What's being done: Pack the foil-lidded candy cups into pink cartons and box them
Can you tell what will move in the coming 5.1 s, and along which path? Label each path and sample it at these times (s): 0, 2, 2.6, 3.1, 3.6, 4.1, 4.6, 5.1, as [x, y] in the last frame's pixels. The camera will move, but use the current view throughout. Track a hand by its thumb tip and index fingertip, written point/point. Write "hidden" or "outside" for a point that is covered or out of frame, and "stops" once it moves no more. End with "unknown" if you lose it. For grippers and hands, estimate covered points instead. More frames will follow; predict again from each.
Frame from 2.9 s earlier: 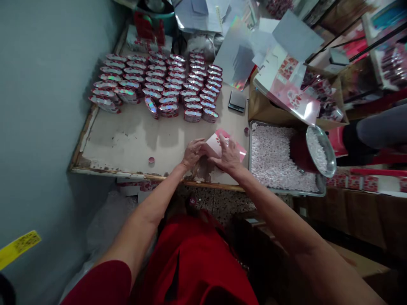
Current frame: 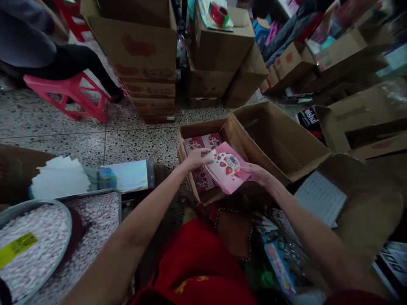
left hand: [212, 158]/[210, 150] outside unknown
right hand: [240, 170]/[235, 166] outside unknown

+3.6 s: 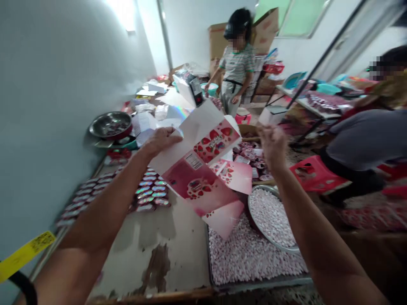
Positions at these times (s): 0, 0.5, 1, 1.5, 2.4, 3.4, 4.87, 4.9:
pink strawberry carton: [200, 168] outside outside [108, 293] [112, 285] [108, 291] [52, 277] [53, 273]
left hand: [182, 140]/[179, 138] [90, 264]/[72, 269] [106, 303]/outside [118, 287]/[116, 291] [95, 288]/[89, 273] [71, 299]/[84, 288] unknown
right hand: [254, 127]/[256, 129] [122, 232]/[121, 232] [69, 277]/[67, 280] [122, 283]/[139, 262] [130, 293]/[129, 274] [118, 286]/[121, 255] [72, 299]/[63, 300] [77, 296]/[70, 292]

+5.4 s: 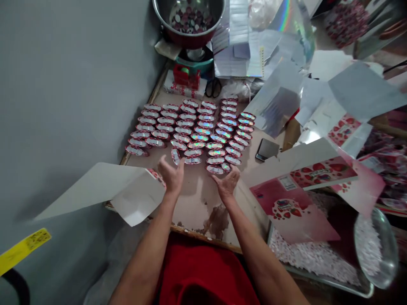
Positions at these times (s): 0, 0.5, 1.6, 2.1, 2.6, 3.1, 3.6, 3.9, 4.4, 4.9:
bunch of foil-lidded candy cups: [187, 158] [193, 162] [194, 167] [131, 196] [118, 193] [124, 188] stops
bunch of foil-lidded candy cups: [216, 166] [208, 177] [221, 185] [139, 189] [131, 179] [143, 176] stops
bunch of foil-lidded candy cups: hidden hidden hidden hidden hidden [178, 137] [178, 137] [178, 137] [178, 137] [176, 147]
bunch of foil-lidded candy cups: hidden hidden hidden hidden hidden [209, 160] [204, 157] [202, 157] [205, 166] [205, 169]
left hand: [184, 163]/[169, 158] [187, 163]/[184, 158] [197, 172]/[190, 162] [132, 201]/[127, 189] [130, 196]/[121, 184] [199, 155]/[180, 139] [195, 156]/[194, 149] [191, 160]/[192, 153] [175, 159]/[181, 157] [176, 157]/[177, 142]
right hand: [212, 171]/[228, 165] [206, 182]/[209, 170] [219, 189]/[221, 177] [141, 200]/[132, 181] [133, 182]/[125, 178] [211, 162]/[217, 150] [203, 164]/[207, 151] [201, 163]/[202, 151] [205, 173]/[204, 157] [206, 174]/[203, 159]

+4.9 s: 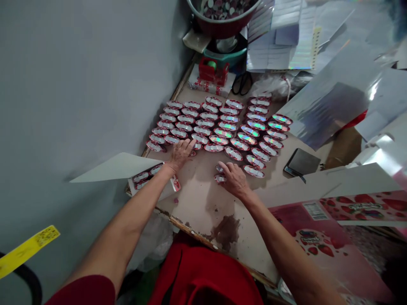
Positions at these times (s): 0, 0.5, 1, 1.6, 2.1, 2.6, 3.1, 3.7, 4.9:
pink strawberry carton: [148, 177] [148, 177] [148, 177] [148, 177] [157, 184] [178, 179] [224, 202] stops
bunch of foil-lidded candy cups: [141, 180] [141, 180] [141, 180] [141, 180] [141, 180] [162, 176] [215, 196] [217, 198] hidden
bunch of foil-lidded candy cups: [157, 170] [157, 170] [157, 170] [157, 170] [157, 170] [183, 173] [235, 205] [235, 204] hidden
bunch of foil-lidded candy cups: [192, 148] [192, 151] [141, 198] [141, 198] [137, 201] [160, 199] [210, 215] [213, 215] hidden
bunch of foil-lidded candy cups: [221, 174] [216, 174] [208, 186] [165, 190] [162, 190] [185, 191] [227, 220] [226, 219] hidden
left hand: [192, 157]/[195, 141] [199, 157]/[196, 143] [167, 194]/[162, 176] [155, 199]/[156, 189] [149, 197]/[139, 187] [151, 183]/[155, 184] [210, 204]/[204, 192] [212, 218]/[207, 197] [215, 213]/[214, 195]
right hand: [220, 179]/[219, 163] [218, 179]/[217, 163] [198, 192]/[209, 174] [166, 198]/[157, 185] [166, 195]/[157, 181] [196, 186]/[198, 179] [240, 221]/[246, 210] [228, 217]/[244, 206] [214, 224]/[218, 205]

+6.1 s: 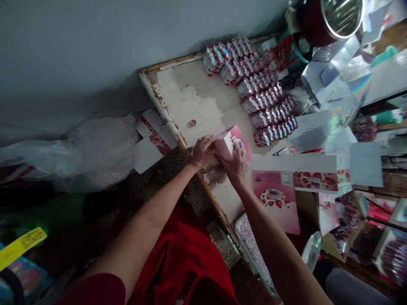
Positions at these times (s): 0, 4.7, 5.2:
left hand: [218, 150]/[217, 140] [288, 192]/[290, 183] [309, 169]/[300, 162]
right hand: [223, 156]/[235, 143] [339, 283]/[326, 268] [357, 174]/[368, 162]

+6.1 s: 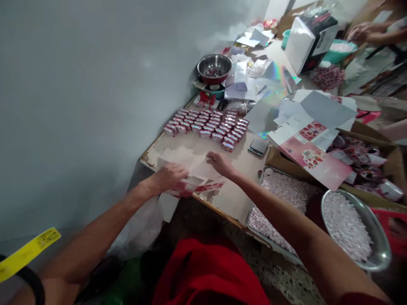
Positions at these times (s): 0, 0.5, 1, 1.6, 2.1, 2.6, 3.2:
left hand: [189, 177]/[185, 180] [188, 178]/[185, 181] [193, 175]/[192, 178] [173, 168]/[176, 162] [181, 173]/[184, 172] [180, 172]/[182, 171] [177, 168]/[178, 167]
right hand: [207, 161]/[205, 161] [189, 157]/[191, 154] [196, 177]/[206, 171] [194, 182]/[191, 176] [200, 172]/[199, 164] [196, 173]/[192, 165] [190, 172]/[186, 163]

